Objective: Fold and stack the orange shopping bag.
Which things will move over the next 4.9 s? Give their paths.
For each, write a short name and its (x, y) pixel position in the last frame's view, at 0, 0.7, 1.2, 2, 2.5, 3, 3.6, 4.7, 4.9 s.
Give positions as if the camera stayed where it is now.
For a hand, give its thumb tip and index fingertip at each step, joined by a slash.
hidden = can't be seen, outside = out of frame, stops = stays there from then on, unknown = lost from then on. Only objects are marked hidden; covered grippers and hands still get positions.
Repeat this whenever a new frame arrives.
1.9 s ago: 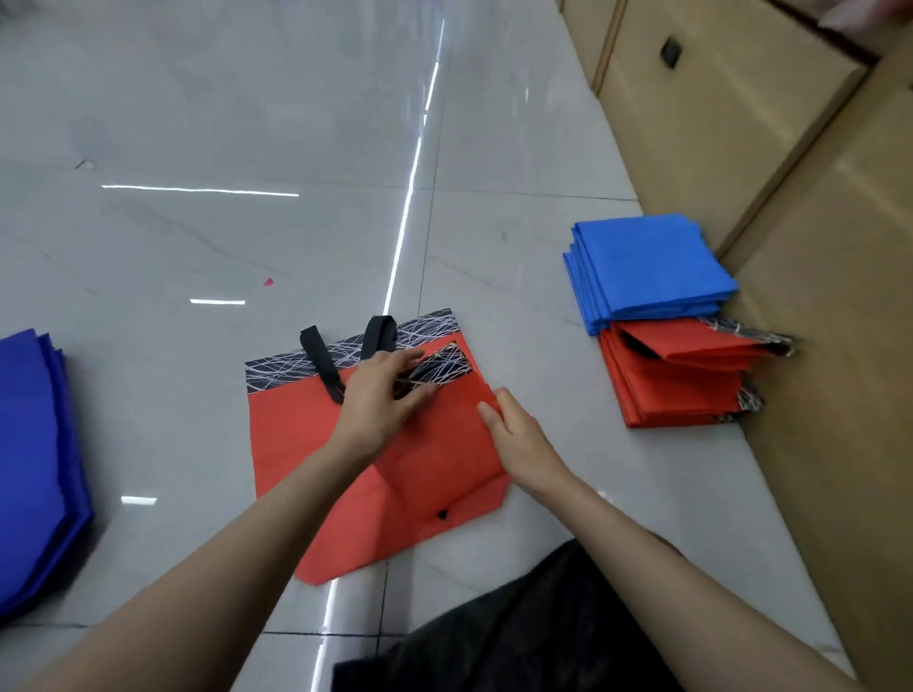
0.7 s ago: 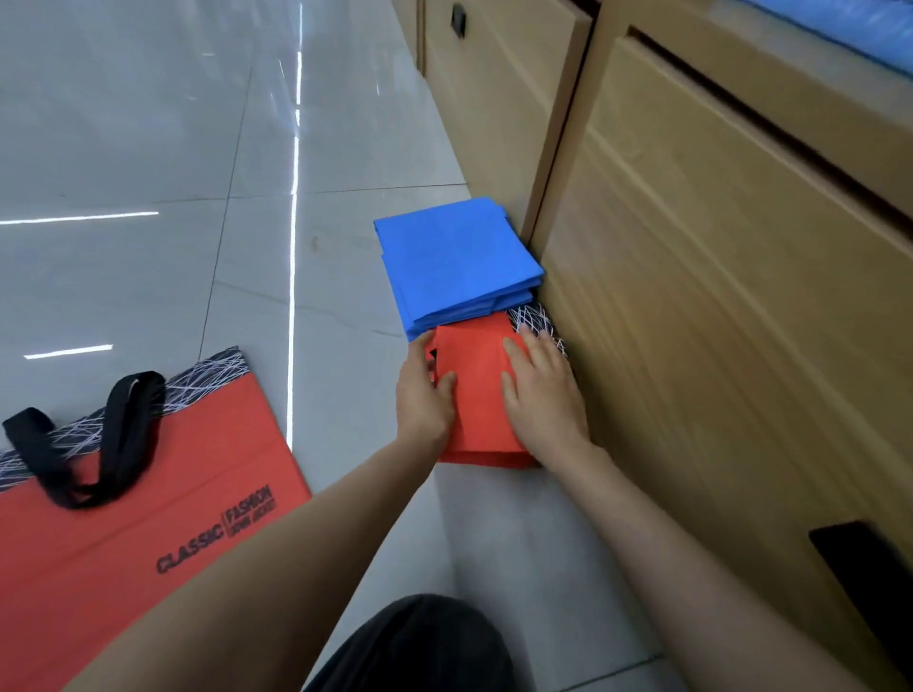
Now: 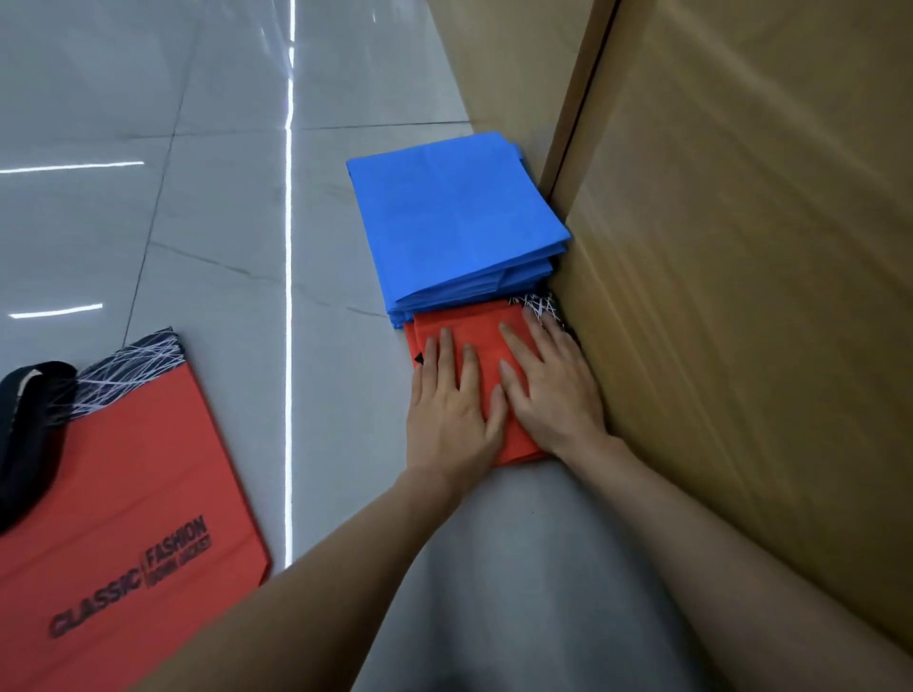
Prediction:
orange shopping bag with black handles: (93, 535) (93, 535) (142, 511) (119, 600) (72, 632) outside outside outside outside
left hand: (497, 387)/(463, 350) (373, 465)/(362, 414) outside outside outside outside outside outside outside
right hand: (502, 361)/(506, 323) (491, 342)/(498, 302) outside/(92, 664) outside outside outside outside (105, 468)/(159, 474) (82, 501)/(97, 441)

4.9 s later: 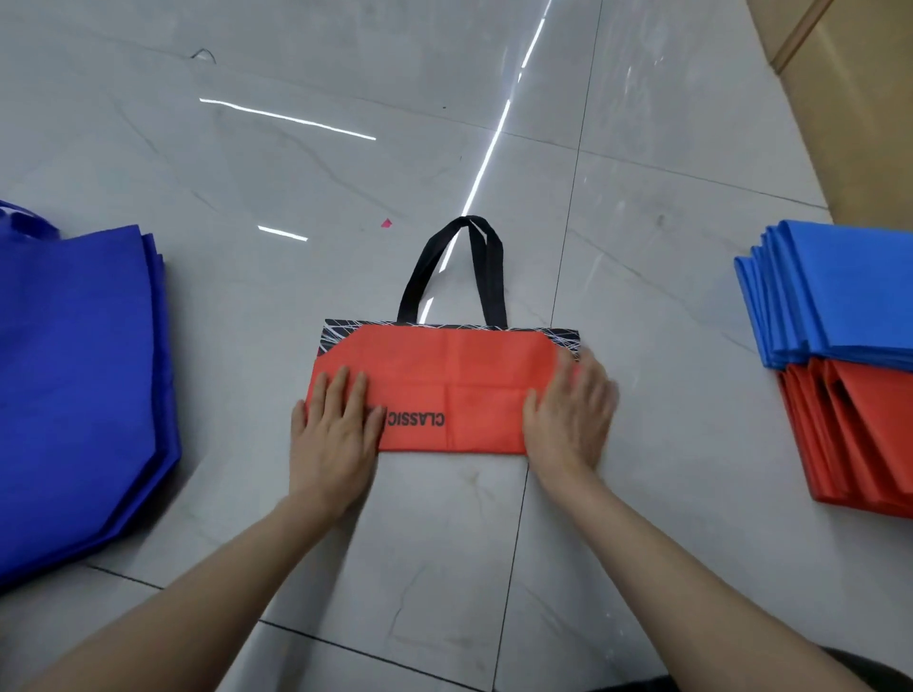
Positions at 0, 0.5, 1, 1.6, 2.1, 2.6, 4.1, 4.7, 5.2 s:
orange shopping bag with black handles: (448, 388) (466, 412) (464, 431) (466, 432) (463, 434) (474, 419) (467, 420) (463, 358) (456, 369)
left hand: (383, 407)/(360, 374) (385, 437)/(368, 406) (511, 466)/(504, 437) (399, 441)/(391, 397) (392, 439)/(381, 385) (400, 439)/(375, 394) (401, 468)/(420, 447) (401, 393)/(392, 403) (392, 387)/(370, 365)
right hand: (534, 395)/(563, 360) (492, 415)/(495, 368) (538, 429)/(545, 383) (490, 340)/(529, 325) (504, 344)/(484, 315) (468, 513)/(478, 448) (537, 451)/(496, 400) (515, 378)/(517, 402) (504, 383)/(517, 343)

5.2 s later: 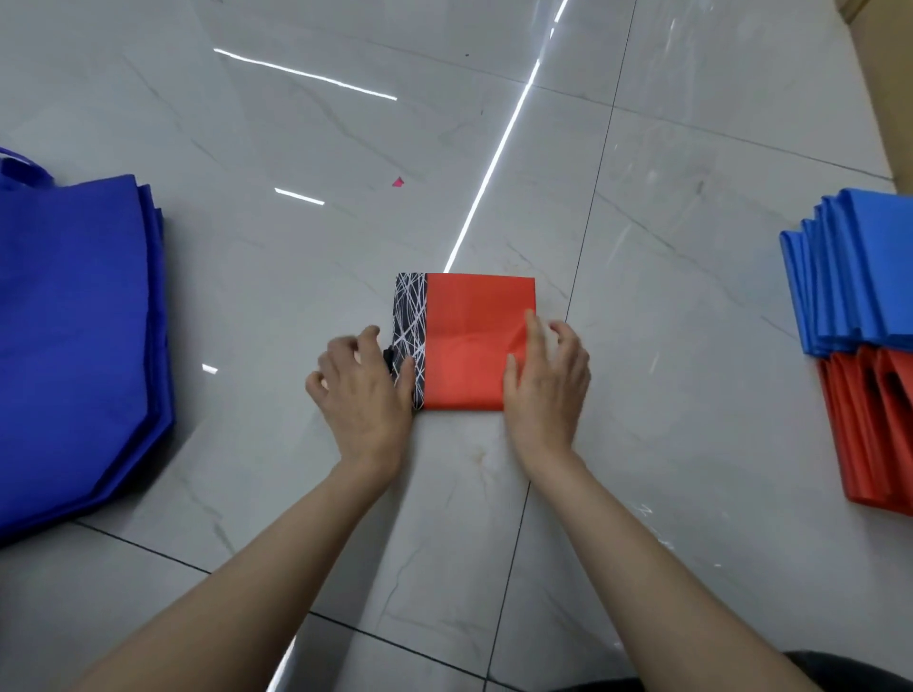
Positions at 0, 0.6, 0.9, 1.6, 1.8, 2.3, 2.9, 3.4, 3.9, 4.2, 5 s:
orange shopping bag with black handles: (465, 342) (455, 345) (458, 347) (484, 436) (531, 444) (906, 452) outside outside outside stops
left hand: (396, 358)/(373, 334) (434, 345)/(421, 308) (434, 345)/(422, 315) (450, 388)/(443, 391) (518, 377)/(505, 374) (832, 420)/(722, 387) outside outside/(911, 409) outside/(896, 412) outside (904, 511)/(893, 443)
right hand: (516, 359)/(532, 317) (442, 341)/(438, 299) (495, 333)/(500, 291) (524, 393)/(559, 362) (576, 375)/(591, 341) outside outside outside outside outside (905, 501)/outside

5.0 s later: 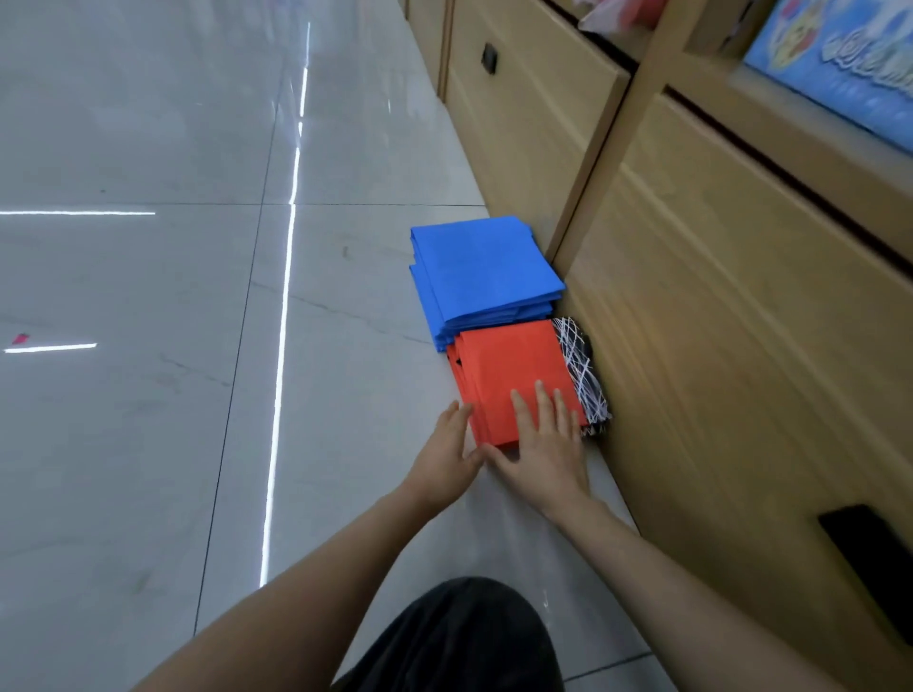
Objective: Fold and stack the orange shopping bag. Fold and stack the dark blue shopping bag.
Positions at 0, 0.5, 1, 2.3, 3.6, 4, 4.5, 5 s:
pile of dark blue shopping bags: outside outside outside outside (22, 525) stops
left hand: (481, 447)/(470, 401) (377, 443)/(391, 423) outside outside outside outside outside outside
right hand: (480, 439)/(514, 383) (476, 406)/(475, 388) (86, 537)/(80, 521) (49, 501)/(77, 494) (83, 547)/(90, 543) (101, 495)/(112, 489) (152, 441)/(167, 442) (205, 405)/(253, 412)

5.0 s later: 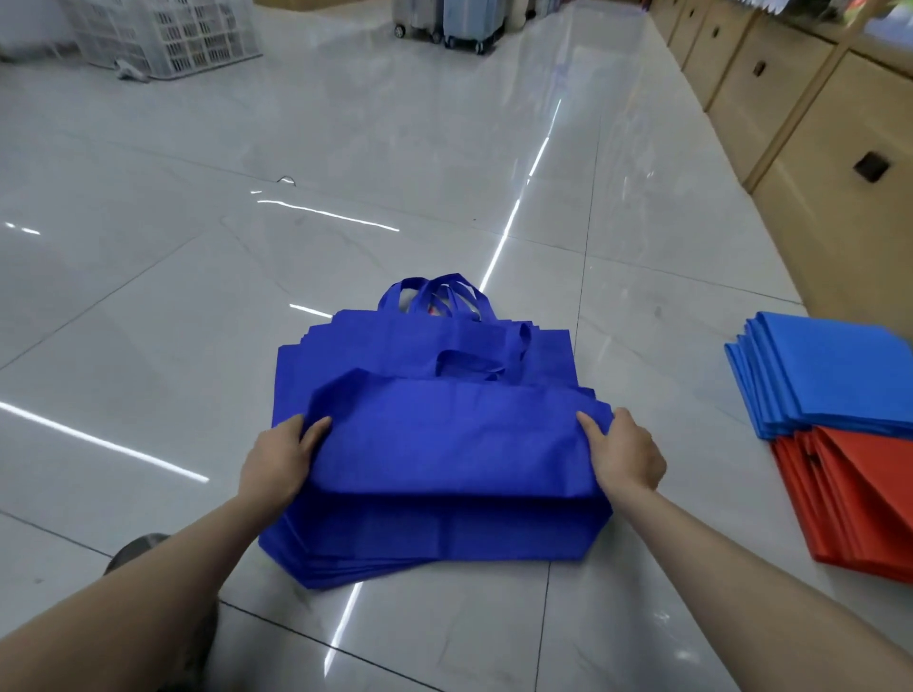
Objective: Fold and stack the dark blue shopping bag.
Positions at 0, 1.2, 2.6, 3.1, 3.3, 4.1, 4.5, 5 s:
dark blue shopping bag: (456, 435) (458, 442) (489, 481) (501, 471) (489, 484) (478, 501) (458, 501) (469, 497)
left hand: (324, 414)/(301, 450) (410, 447)/(395, 417) (447, 429)/(421, 443) (454, 416)/(435, 380) (427, 425)/(415, 380) (427, 492)/(415, 447) (407, 489)/(406, 461) (419, 480)/(407, 441)
right hand: (586, 409)/(612, 429) (497, 435)/(510, 400) (505, 417)/(531, 420) (539, 391)/(555, 349) (552, 382)/(561, 357) (524, 480)/(527, 454) (474, 401)/(499, 372) (529, 479)/(496, 469)

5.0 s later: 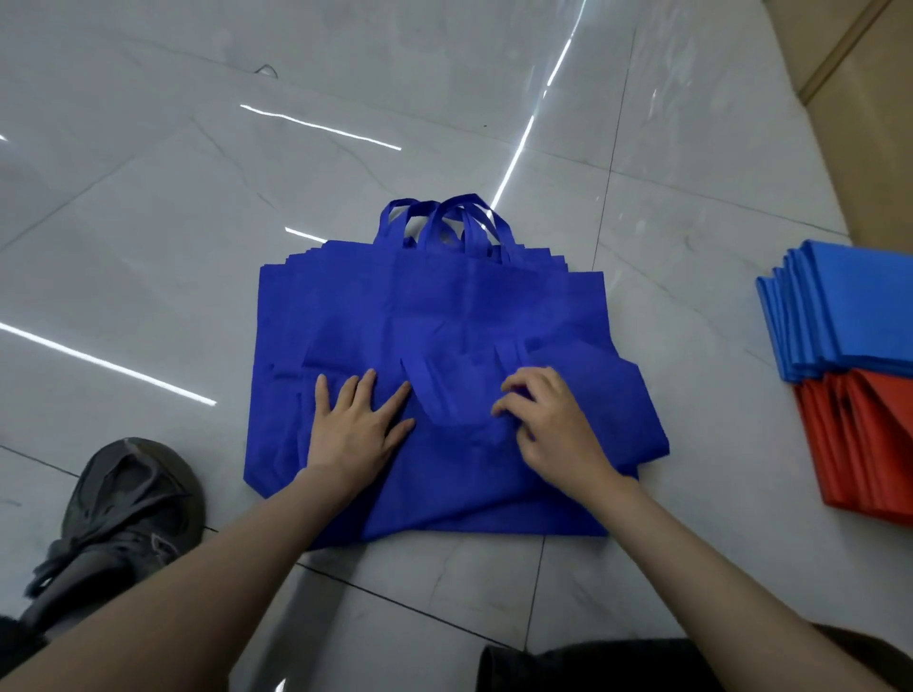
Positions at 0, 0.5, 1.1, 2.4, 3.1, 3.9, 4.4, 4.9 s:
dark blue shopping bag: (471, 435) (462, 441) (470, 432) (496, 388) (486, 377) (707, 386) (724, 384) (724, 384)
left hand: (416, 414)/(404, 373) (377, 350)/(371, 378) (439, 387)/(424, 401) (431, 377)/(427, 351) (483, 409)/(431, 366) (584, 447)/(553, 388) (545, 443)/(526, 396) (395, 482)/(387, 421)
right hand: (535, 416)/(499, 405) (516, 490)/(485, 441) (526, 475)/(504, 427) (482, 402)/(490, 373) (557, 371)/(569, 348) (604, 412)/(608, 378) (638, 400)/(617, 376) (453, 505)/(458, 489)

